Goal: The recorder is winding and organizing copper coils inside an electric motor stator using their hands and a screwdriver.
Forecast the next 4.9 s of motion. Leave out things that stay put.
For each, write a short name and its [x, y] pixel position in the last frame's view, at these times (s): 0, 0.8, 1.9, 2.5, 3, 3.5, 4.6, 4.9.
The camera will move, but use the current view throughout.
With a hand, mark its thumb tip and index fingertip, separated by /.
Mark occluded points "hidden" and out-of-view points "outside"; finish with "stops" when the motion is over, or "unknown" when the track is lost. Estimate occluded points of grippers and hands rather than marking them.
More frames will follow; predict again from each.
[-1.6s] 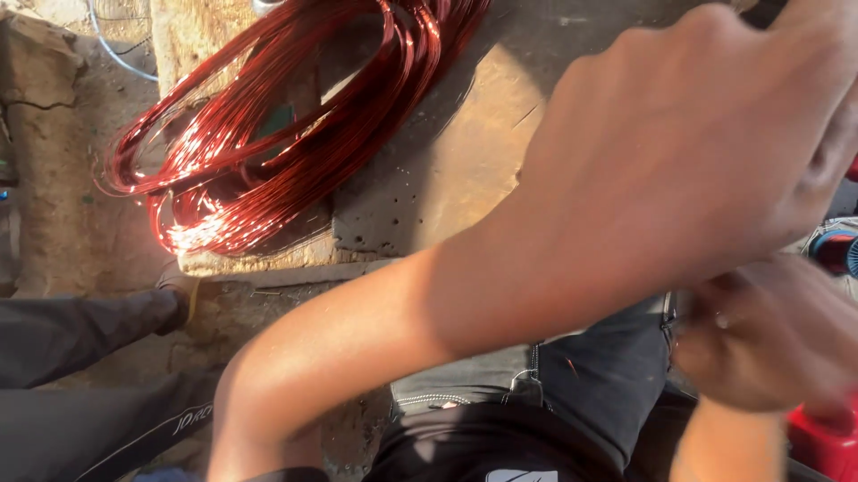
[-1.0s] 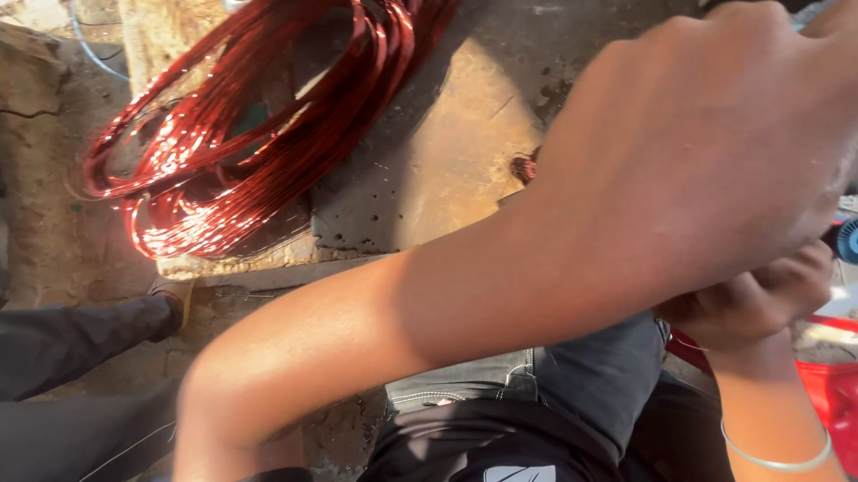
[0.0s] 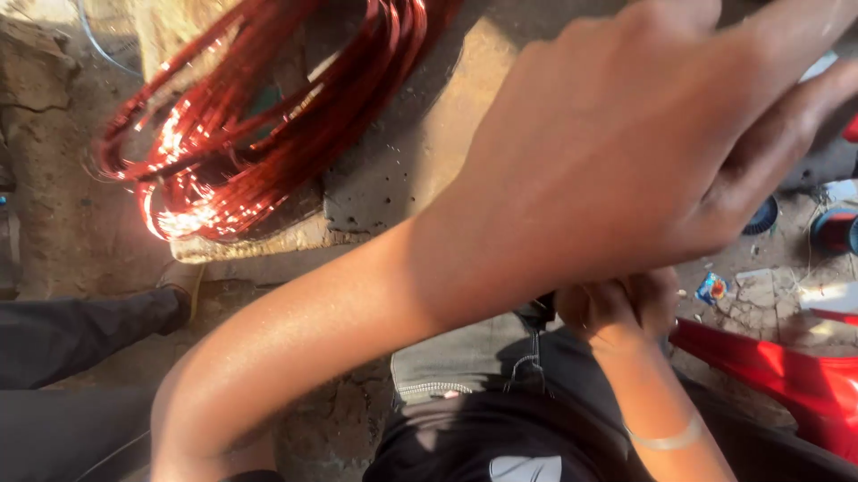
rusty motor stator with copper windings: hidden [642, 285] hidden [598, 113] [571, 143] [587, 166] [688, 149] [623, 151]
red-handled screwdriver: [851, 129] [851, 129] [851, 129] [851, 129] [851, 129] [851, 129] [850, 165] [678, 344]
left hand: [796, 125]/[817, 39] [842, 173]/[835, 104] [830, 137]/outside [569, 117]/[500, 3] [525, 261]/[477, 138] [511, 228]/[494, 170] [747, 184]/[714, 39] [670, 227]/[579, 15]
right hand: [584, 252]/[597, 241] [654, 321]/[668, 323] [602, 247]/[624, 243] [561, 218]/[611, 179] [568, 233]/[586, 202] [528, 249]/[561, 214] [837, 201]/[853, 188] [702, 338]/[708, 318]

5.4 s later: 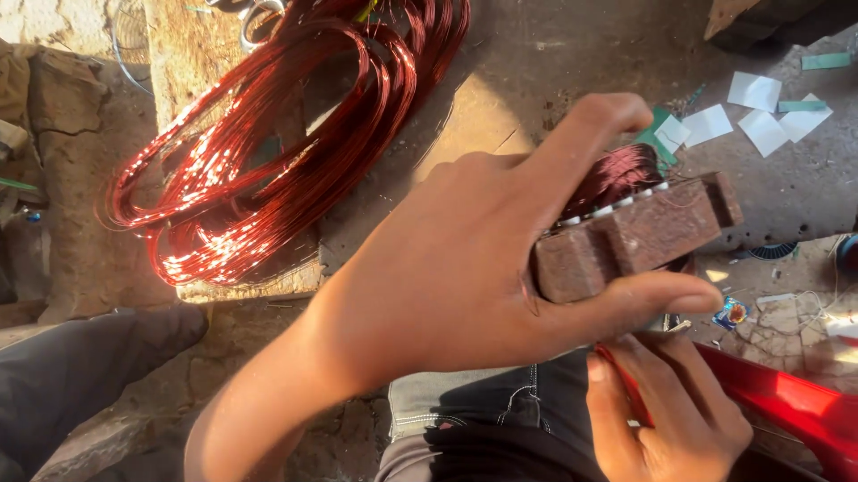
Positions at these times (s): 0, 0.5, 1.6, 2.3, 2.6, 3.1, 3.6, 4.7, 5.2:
rusty motor stator with copper windings: [633, 230] [613, 221] [663, 197] [686, 191] [676, 184] [685, 181] [649, 169] [684, 147] [673, 146]
red-handled screwdriver: [622, 378] [624, 374] hidden [609, 340] [624, 348] [646, 361] [665, 372] [628, 276] hidden
left hand: [676, 318]/[617, 127] [638, 314]/[599, 128] [739, 261]/[621, 146] [783, 251]/[653, 133] [777, 217]/[709, 149] [761, 239]/[713, 144] [760, 139]/[690, 120] [812, 161]/[710, 137] [797, 172]/[699, 129]
right hand: [599, 351]/[616, 328] [596, 351]/[616, 330] [579, 318]/[584, 309] [567, 305]/[590, 280] [577, 389]/[583, 389] [584, 365]/[597, 387] [665, 432]/[677, 447] [603, 344]/[636, 374] [586, 324]/[622, 358]

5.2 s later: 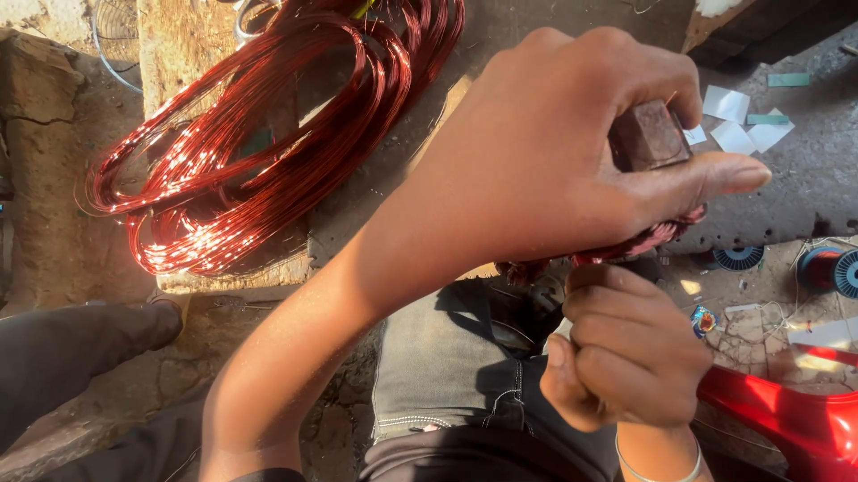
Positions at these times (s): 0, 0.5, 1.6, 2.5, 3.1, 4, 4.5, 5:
rusty motor stator with copper windings: [646, 158] [640, 189] [610, 174] [597, 166] [659, 210] [623, 197] [610, 212] [610, 212]
red-handled screwdriver: hidden hidden [542, 282] [532, 266] [710, 258] [840, 252] [820, 207] [816, 209]
single copper wire coil: [233, 118] [233, 118] [233, 118] [233, 118] [233, 118] [233, 118] [233, 118] [318, 101]
left hand: [756, 185]/[670, 143] [717, 264]/[639, 99] [699, 240]/[592, 94] [691, 212]/[596, 139] [708, 258]/[681, 189] [645, 278]/[607, 149] [387, 136]/[377, 101] [331, 16]/[349, 10]
right hand: [564, 328]/[598, 362] [541, 341]/[578, 378] [542, 361]/[567, 382] [546, 336]/[583, 371] [600, 331]/[624, 369] [800, 206]/[815, 230] [783, 196]/[790, 194] [786, 194]/[788, 197]

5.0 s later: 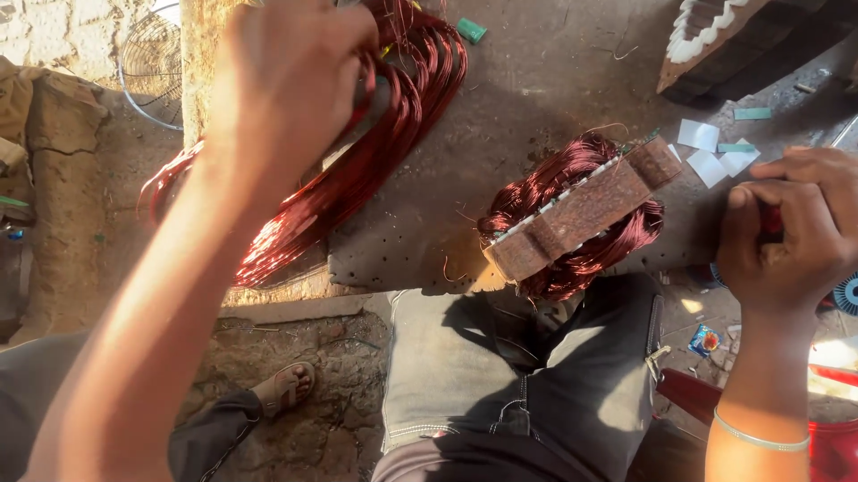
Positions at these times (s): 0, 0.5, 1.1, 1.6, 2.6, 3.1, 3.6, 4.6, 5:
rusty motor stator with copper windings: [582, 210] [582, 210] [582, 210] [582, 210] [582, 210] [582, 210] [582, 210] [556, 206] [564, 207]
red-handled screwdriver: [774, 217] [774, 216] [779, 218] [803, 188] stops
single copper wire coil: [328, 127] [311, 112] [285, 89] [390, 215] [579, 443] [565, 440] [624, 416] [678, 429] [642, 343]
right hand: [752, 206]/[754, 208] [754, 197]/[758, 208] [751, 193]/[762, 206] [501, 433]/[530, 402] [603, 436]/[593, 419] outside/[609, 465] [685, 428]/[693, 395] [609, 403]/[714, 388] [612, 352]/[700, 308]

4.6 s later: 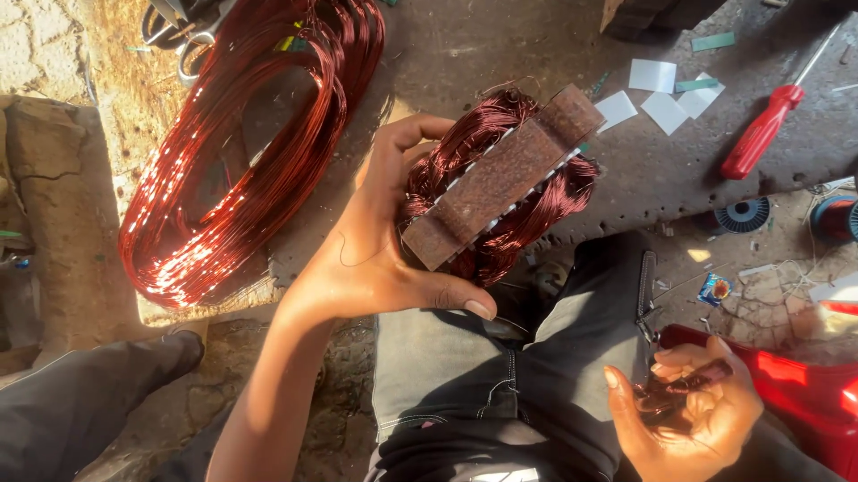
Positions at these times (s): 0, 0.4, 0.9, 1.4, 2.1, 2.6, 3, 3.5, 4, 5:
rusty motor stator with copper windings: [503, 178] [514, 178] [530, 172] [536, 164] [537, 171] [540, 180] [536, 187] [541, 178] [543, 178] [559, 180]
single copper wire coil: [681, 391] [630, 307] [786, 340] [779, 336] [744, 332] [654, 246] [632, 238] [626, 210] [620, 219] [628, 216]
left hand: [492, 309]/[447, 129] [506, 311]/[470, 171] [422, 166]/[467, 135] [448, 103]/[460, 126] [484, 142]/[500, 153] [471, 152]/[503, 133] [317, 118]/[341, 146] [445, 174]/[473, 134] [432, 190]/[470, 133] [451, 184]/[483, 137]
right hand: [610, 370]/[719, 345] [604, 320]/[689, 264] [570, 255]/[624, 172] [567, 248]/[616, 187] [560, 251]/[607, 204] [557, 273]/[597, 252] [593, 249]/[606, 249] [601, 264]/[622, 271] [581, 205]/[597, 201] [546, 217]/[589, 185]

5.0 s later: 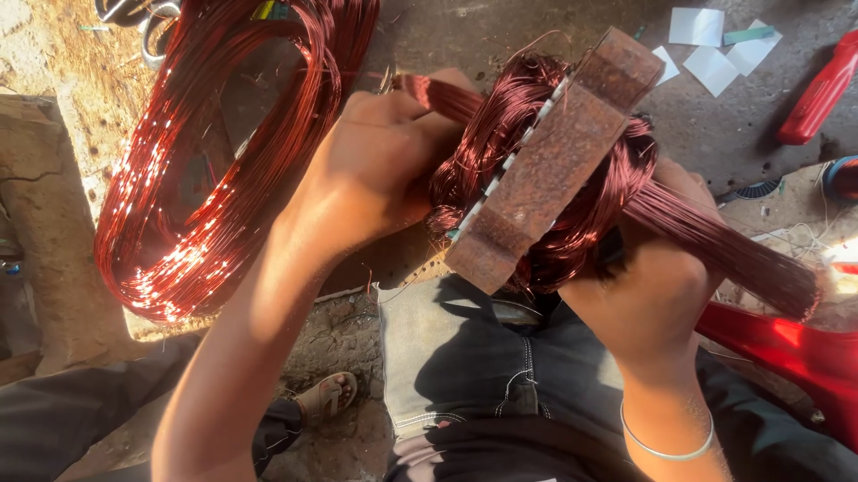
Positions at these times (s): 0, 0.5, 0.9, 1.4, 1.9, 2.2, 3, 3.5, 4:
rusty motor stator with copper windings: [552, 163] [542, 166] [532, 175] [525, 180] [530, 185] [524, 181] [535, 195] stops
single copper wire coil: [630, 198] [619, 196] [605, 201] [606, 200] [607, 206] [603, 202] [597, 233] stops
white insulation paper piece: [711, 70] [711, 70] [711, 70] [711, 70] [711, 70] [711, 70] [711, 70] [724, 175] [618, 408]
left hand: [432, 177]/[464, 121] [442, 169]/[472, 126] [453, 163]/[463, 137] [412, 174]/[449, 144] [406, 181]/[422, 161] [448, 165]/[457, 140] [418, 198]/[469, 155] [359, 314]/[358, 307] [583, 411]/[597, 400]
right hand: [539, 211]/[587, 173] [531, 205]/[569, 175] [525, 213]/[572, 185] [520, 223]/[562, 179] [518, 222]/[561, 185] [526, 231]/[554, 194] [777, 321]/[761, 278] [715, 211]/[727, 184] [622, 397]/[638, 389]

